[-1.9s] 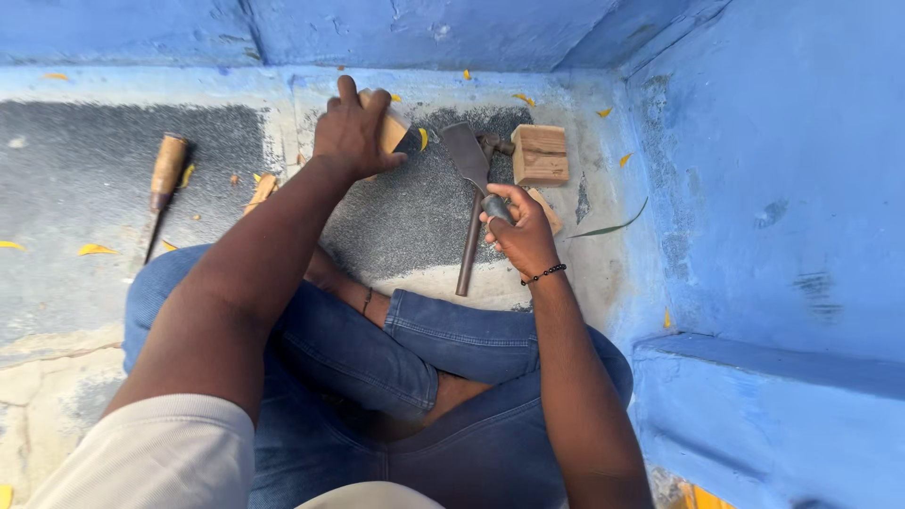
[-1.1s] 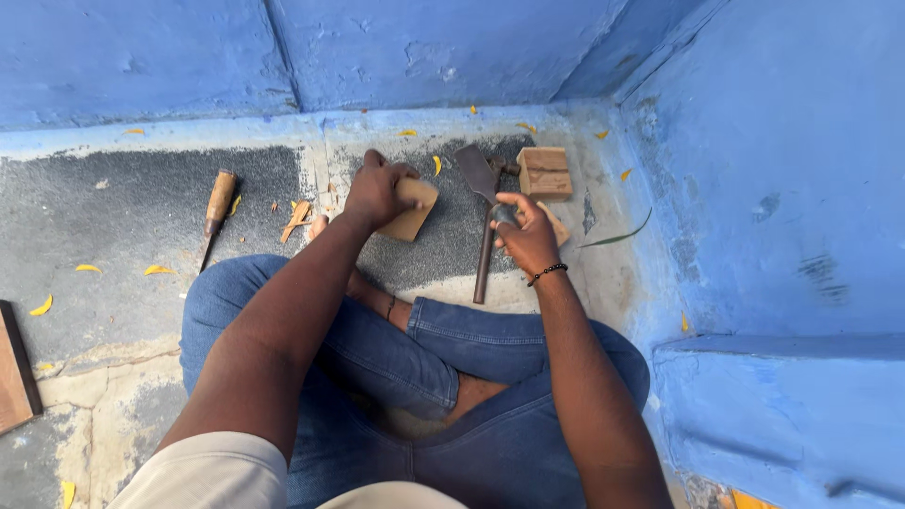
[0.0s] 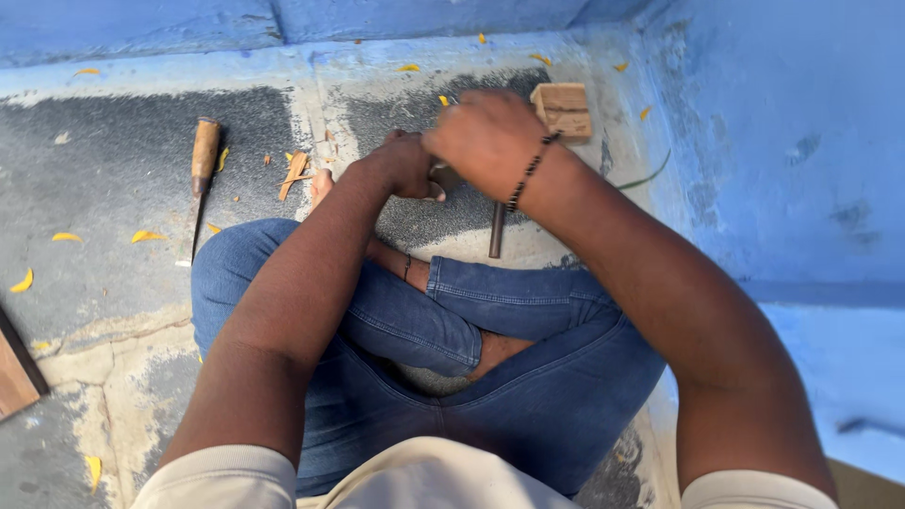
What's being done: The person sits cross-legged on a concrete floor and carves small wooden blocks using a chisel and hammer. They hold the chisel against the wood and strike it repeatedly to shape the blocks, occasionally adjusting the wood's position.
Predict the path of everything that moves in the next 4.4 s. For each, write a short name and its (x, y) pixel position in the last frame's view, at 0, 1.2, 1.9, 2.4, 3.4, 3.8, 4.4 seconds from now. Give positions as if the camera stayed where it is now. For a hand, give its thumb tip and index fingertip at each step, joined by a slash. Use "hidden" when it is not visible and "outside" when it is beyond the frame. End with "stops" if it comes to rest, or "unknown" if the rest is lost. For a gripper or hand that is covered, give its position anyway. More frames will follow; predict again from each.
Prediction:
light wooden block: (431, 180) hidden hidden hidden (437, 177) (431, 178) (450, 170)
wide chisel with grey handle: hidden hidden hidden hidden (515, 161) (504, 159) (483, 156)
left hand: (438, 205)/(447, 165) (439, 186)/(445, 173) (451, 185)/(461, 151) (452, 191)/(456, 163) (449, 195)/(467, 167) (439, 176)/(465, 162) (472, 194)/(468, 173)
right hand: (454, 155)/(450, 151) (425, 167)/(435, 107) (410, 113)/(446, 109) (419, 96)/(454, 116) (586, 109)/(561, 118) (554, 116)/(531, 126) (498, 131)/(489, 143)

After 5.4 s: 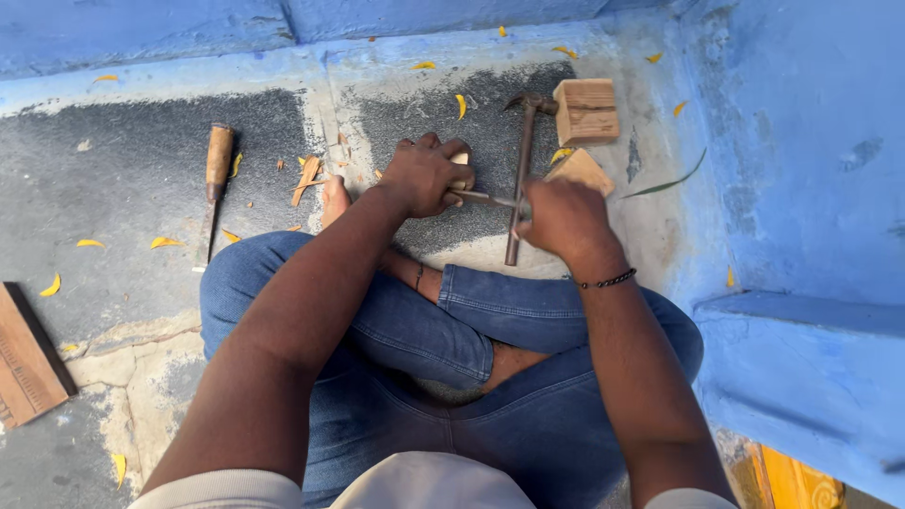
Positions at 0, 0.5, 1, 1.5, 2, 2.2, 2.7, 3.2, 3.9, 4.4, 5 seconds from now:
light wooden block: (454, 168) (399, 134) (445, 154) (452, 148) (452, 151) (452, 151) (443, 146) (471, 184) (438, 157) (437, 162) (431, 165)
wide chisel with grey handle: (506, 202) (523, 190) (501, 189) (478, 220) (478, 226) (477, 224) (466, 223) (486, 212) (466, 222) (472, 222) (511, 171)
left hand: (460, 207)/(465, 186) (399, 134)/(355, 106) (434, 209)/(402, 141) (447, 201)/(413, 114) (449, 200)/(420, 120) (451, 202)/(420, 123) (449, 189)/(407, 118) (457, 223)/(438, 141) (424, 200)/(404, 120) (432, 213)/(398, 134) (476, 186)/(480, 156)
right hand: (513, 231)/(527, 196) (530, 219)/(547, 196) (501, 213)/(498, 205) (485, 245)/(486, 210) (490, 253)/(486, 216) (485, 252)/(483, 218) (471, 245)/(473, 215) (483, 230)/(485, 197) (473, 260)/(466, 223) (484, 241)/(474, 216) (521, 165)/(507, 148)

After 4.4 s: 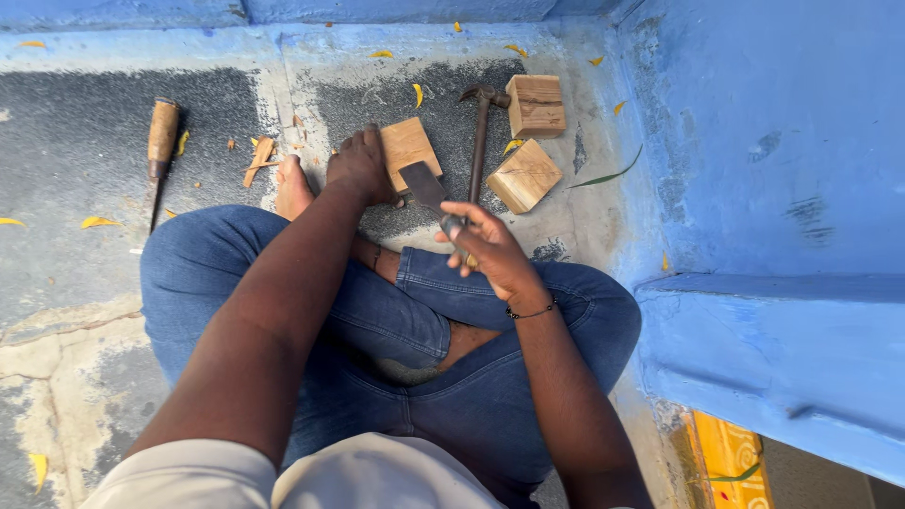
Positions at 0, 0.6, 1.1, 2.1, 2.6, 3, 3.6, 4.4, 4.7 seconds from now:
light wooden block: (409, 153) (404, 154) (404, 154) (404, 154) (404, 154) (404, 154) (413, 177) stops
wide chisel with grey handle: (443, 212) (481, 164) (447, 108) (496, 209) (506, 191) (495, 173) (469, 190) (363, 132) (383, 129)
claw hammer: (478, 156) (478, 156) (485, 159) (635, 221) (615, 217) (609, 210) (608, 214) (599, 219) (595, 230)
left hand: (401, 205)/(368, 125) (446, 178)/(450, 150) (450, 134)/(453, 121) (519, 229)/(521, 207) (537, 201)/(531, 184) (528, 180)/(513, 165) (494, 202)/(496, 188) (398, 156)/(375, 135) (389, 144)/(377, 117)
right hand: (455, 231)/(445, 207) (493, 157)/(479, 142) (465, 218)/(487, 187) (608, 262)/(594, 262) (593, 261)/(575, 250) (589, 254)/(572, 244) (586, 259)/(573, 249) (580, 261)/(567, 249) (579, 267)/(566, 255)

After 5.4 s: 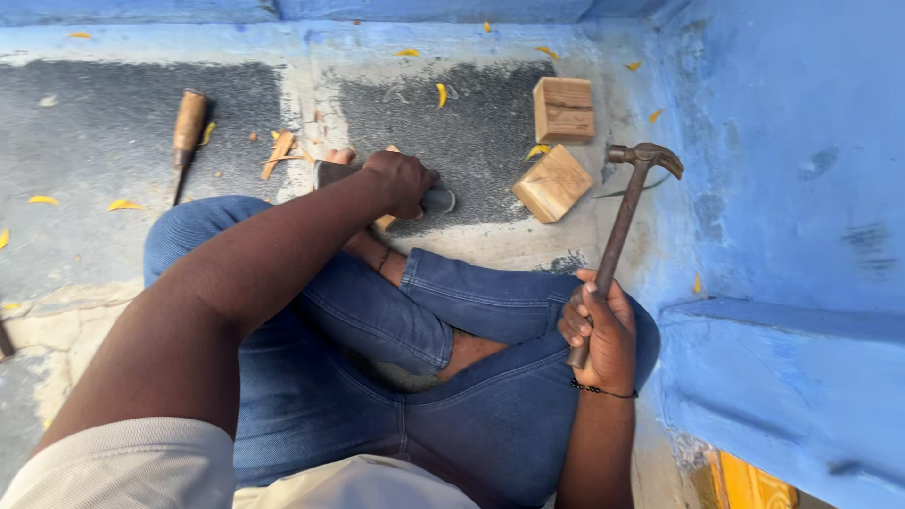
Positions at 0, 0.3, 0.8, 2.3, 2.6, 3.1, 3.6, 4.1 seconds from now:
light wooden block: (387, 198) (382, 208) (370, 159) stops
wide chisel with grey handle: (385, 188) (388, 183) (481, 166) (484, 167) (485, 163) (478, 160) (473, 168) (477, 172)
claw hammer: (615, 243) (616, 237) (657, 249) (604, 175) (595, 174) (591, 172) (596, 182) (587, 186)
left hand: (420, 217)/(434, 184) (425, 216)/(445, 187) (520, 185)/(515, 158) (504, 175)/(514, 159) (504, 174)/(513, 157) (501, 169)/(508, 156) (497, 178)/(505, 158) (496, 182)/(503, 166)
right hand: (590, 286)/(580, 272) (591, 288)/(581, 272) (629, 275)/(608, 271) (576, 182)/(577, 200) (574, 185)/(577, 198) (572, 178)/(577, 195) (580, 193)/(583, 205) (571, 193)/(571, 205)

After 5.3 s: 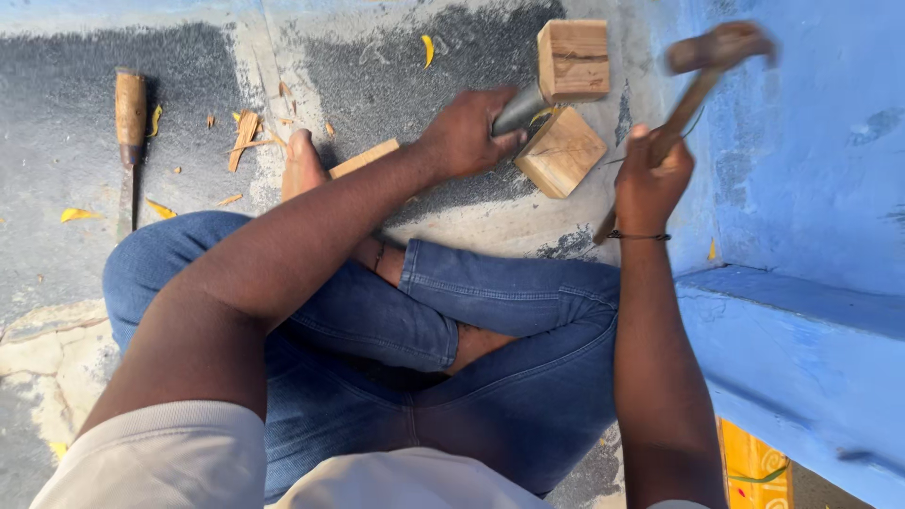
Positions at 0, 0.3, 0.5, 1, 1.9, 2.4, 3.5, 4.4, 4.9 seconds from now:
claw hammer: (673, 124) (608, 133) (693, 123) (604, 137) (658, 131) (634, 129) (600, 143) (678, 122) (644, 129)
left hand: (522, 136)/(516, 115) (520, 137)/(520, 115) (520, 139)/(522, 112) (519, 138)/(518, 113) (519, 142)/(525, 112) (523, 143)/(525, 117) (518, 147)/(519, 121) stops
right hand: (639, 126)/(640, 156) (607, 136)/(608, 156) (648, 123)/(641, 144) (610, 135)/(614, 145) (622, 126)/(625, 146) (618, 135)/(624, 142) (608, 145)/(607, 147) (646, 119)/(645, 142) (606, 134)/(612, 147)

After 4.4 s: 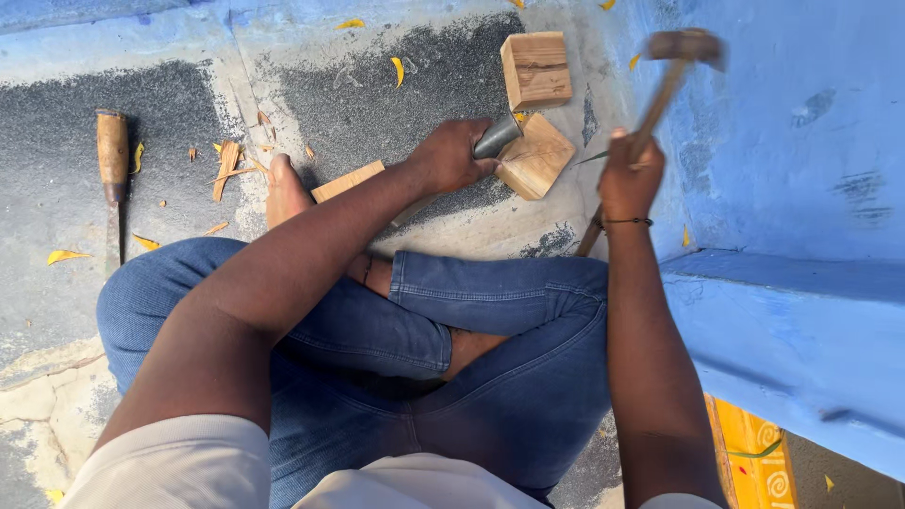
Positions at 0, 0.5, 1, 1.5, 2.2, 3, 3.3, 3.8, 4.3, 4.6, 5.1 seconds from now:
light wooden block: (351, 188) (351, 188) (351, 188) (351, 188) (351, 188) (351, 188) (351, 188) (351, 188) (371, 170) (433, 113) (611, 33)
wide chisel with grey handle: (464, 157) (465, 157) (449, 161) (460, 147) (451, 155) (424, 120) (419, 139) (454, 189) (583, 121) (666, 130) (649, 133)
claw hammer: (643, 134) (613, 142) (566, 156) (640, 128) (613, 126) (598, 108) (654, 100) (486, 250) (564, 173) (639, 165) (624, 164)
left hand: (497, 169)/(493, 142) (495, 167)/(492, 144) (486, 174)/(483, 146) (502, 155)/(493, 125) (486, 170)/(482, 138) (465, 137)/(453, 97) (453, 92)/(438, 73) (473, 162)/(463, 107) (373, 204)/(356, 116) (421, 146)/(413, 51) (557, 112)/(587, 29)
right hand: (614, 133)/(615, 154) (578, 148)/(585, 160) (563, 176)/(572, 175) (614, 131)/(618, 156) (585, 128)/(594, 146) (580, 123)/(592, 130) (614, 100)/(614, 110) (471, 186)/(452, 172) (575, 123)/(570, 132) (673, 113)/(662, 125) (650, 121)/(643, 131)

